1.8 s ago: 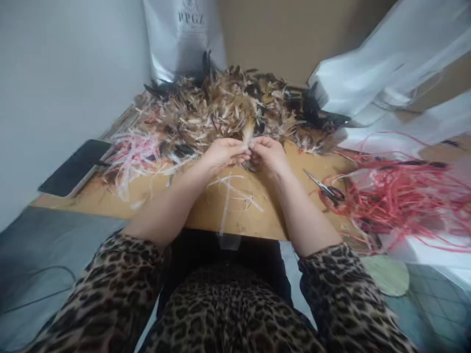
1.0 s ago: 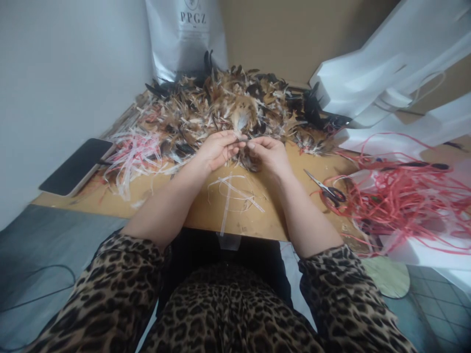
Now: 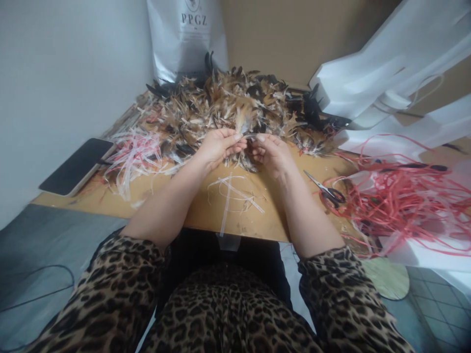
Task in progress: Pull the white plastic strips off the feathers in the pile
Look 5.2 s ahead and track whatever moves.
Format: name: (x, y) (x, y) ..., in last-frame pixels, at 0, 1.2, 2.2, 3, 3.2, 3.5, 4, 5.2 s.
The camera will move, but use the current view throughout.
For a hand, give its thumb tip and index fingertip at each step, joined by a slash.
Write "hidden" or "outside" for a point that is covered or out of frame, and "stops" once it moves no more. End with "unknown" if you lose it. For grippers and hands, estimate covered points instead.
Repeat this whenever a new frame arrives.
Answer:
small bunch of brown feathers: (242, 124) (251, 132) (237, 119) (248, 131) (249, 133) (250, 134) (239, 118) (233, 114)
left hand: (245, 134)/(241, 138) (252, 144)/(250, 146) (243, 131)/(239, 135) (250, 144)/(249, 146) (250, 147)/(250, 148) (250, 148)/(251, 148) (243, 131)/(241, 133) (238, 130)/(237, 131)
right hand: (256, 136)/(256, 139) (250, 140)/(254, 145) (247, 159)/(248, 162) (253, 140)/(258, 145) (251, 139)/(257, 145) (251, 139)/(256, 145) (248, 144)/(251, 146) (252, 142)/(256, 146)

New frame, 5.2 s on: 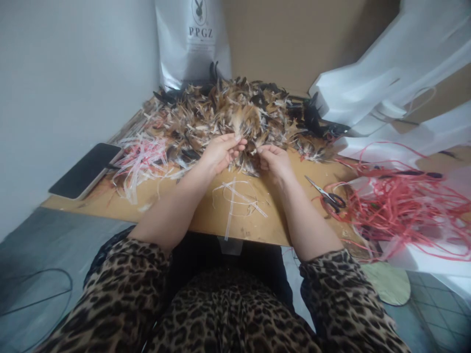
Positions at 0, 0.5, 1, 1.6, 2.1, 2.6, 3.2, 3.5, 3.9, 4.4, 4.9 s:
small bunch of brown feathers: (238, 123) (249, 139) (250, 133) (253, 138) (254, 139) (253, 137) (250, 134) (251, 133) (253, 136) (254, 136) (258, 138)
left hand: (243, 137)/(242, 139) (249, 151)/(252, 150) (250, 147)/(251, 148) (252, 151)/(254, 151) (252, 154)/(254, 155) (253, 151)/(252, 153) (251, 148)/(250, 150) (249, 149)/(250, 149) (250, 154)/(252, 153) (255, 152)/(254, 153) (258, 154)/(255, 156)
right hand: (256, 149)/(259, 152) (256, 147)/(257, 150) (255, 145)/(257, 148) (257, 145)/(260, 151) (254, 148)/(258, 152) (262, 143)/(263, 145) (262, 141)/(265, 146) (257, 145)/(259, 141) (258, 147)/(260, 152) stops

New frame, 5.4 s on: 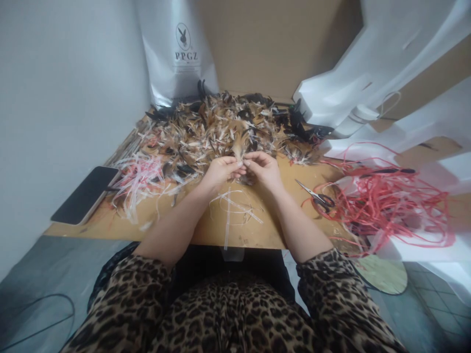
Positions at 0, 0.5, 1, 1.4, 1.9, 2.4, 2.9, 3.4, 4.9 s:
small bunch of brown feathers: (239, 149) (238, 150) (237, 148) (247, 156) (242, 151) (232, 144) (238, 150) (240, 152) (235, 146)
left hand: (245, 164)/(244, 165) (244, 164)/(242, 165) (244, 162)/(242, 164) (249, 172)/(247, 173) (245, 162)/(243, 165) (240, 155)/(237, 158) (243, 162)/(242, 162) (243, 165)/(245, 165) (240, 158)/(239, 161)
right hand: (244, 161)/(245, 159) (241, 167)/(243, 161) (243, 165)/(243, 160) (244, 163)/(249, 170) (247, 159)/(248, 163) (247, 178)/(246, 179) (250, 161)/(253, 162) (246, 163)/(248, 161) (250, 175)/(249, 177)

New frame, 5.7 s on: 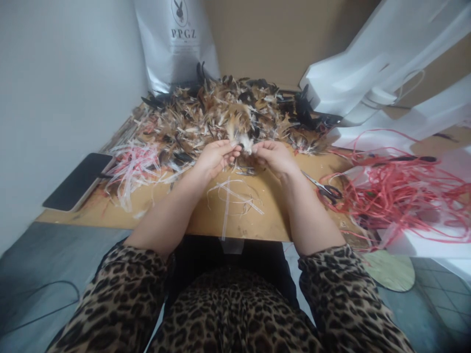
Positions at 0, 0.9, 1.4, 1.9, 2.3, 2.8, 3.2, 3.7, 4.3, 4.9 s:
small bunch of brown feathers: (233, 130) (238, 135) (240, 136) (237, 131) (231, 126) (236, 128) (242, 132) (246, 136) (243, 137) (242, 136)
left hand: (237, 145)/(236, 146) (241, 149)/(241, 150) (243, 151)/(244, 150) (239, 146)/(237, 145) (235, 139)/(234, 139) (240, 140)/(237, 143) (245, 146)/(241, 147) (247, 150)/(244, 151) stops
right hand: (250, 151)/(253, 152) (253, 138)/(255, 146) (246, 147)/(249, 151) (259, 135)/(260, 140) (244, 150)/(247, 151) (244, 152)/(248, 155) (248, 147)/(252, 150) (246, 150)/(249, 151) (248, 145)/(254, 152) (245, 149)/(247, 151)

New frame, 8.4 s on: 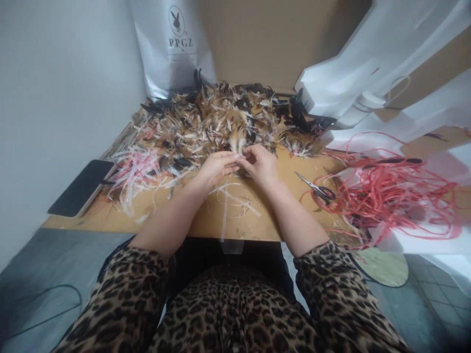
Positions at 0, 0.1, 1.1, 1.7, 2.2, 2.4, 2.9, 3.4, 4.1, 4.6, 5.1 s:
small bunch of brown feathers: (237, 143) (237, 143) (220, 137) (229, 143) (234, 145) (235, 147) (235, 147) (237, 149) (237, 150) (229, 145) (234, 148)
left hand: (241, 156)/(241, 157) (240, 154)/(239, 156) (227, 147)/(226, 150) (233, 156)/(232, 156) (236, 159)/(237, 158) (236, 160)/(238, 159) (238, 161)/(238, 161) (238, 163)/(240, 162) (238, 164)/(239, 163) (235, 157)/(234, 158) (238, 161)/(238, 162)
right hand: (238, 159)/(243, 156) (238, 159)/(243, 155) (238, 170)/(238, 171) (244, 153)/(247, 155) (243, 154)/(244, 155) (241, 156)/(241, 157) (242, 153)/(241, 156) (243, 152)/(245, 154) (241, 153)/(243, 155) (243, 153)/(246, 155) (239, 157)/(242, 157)

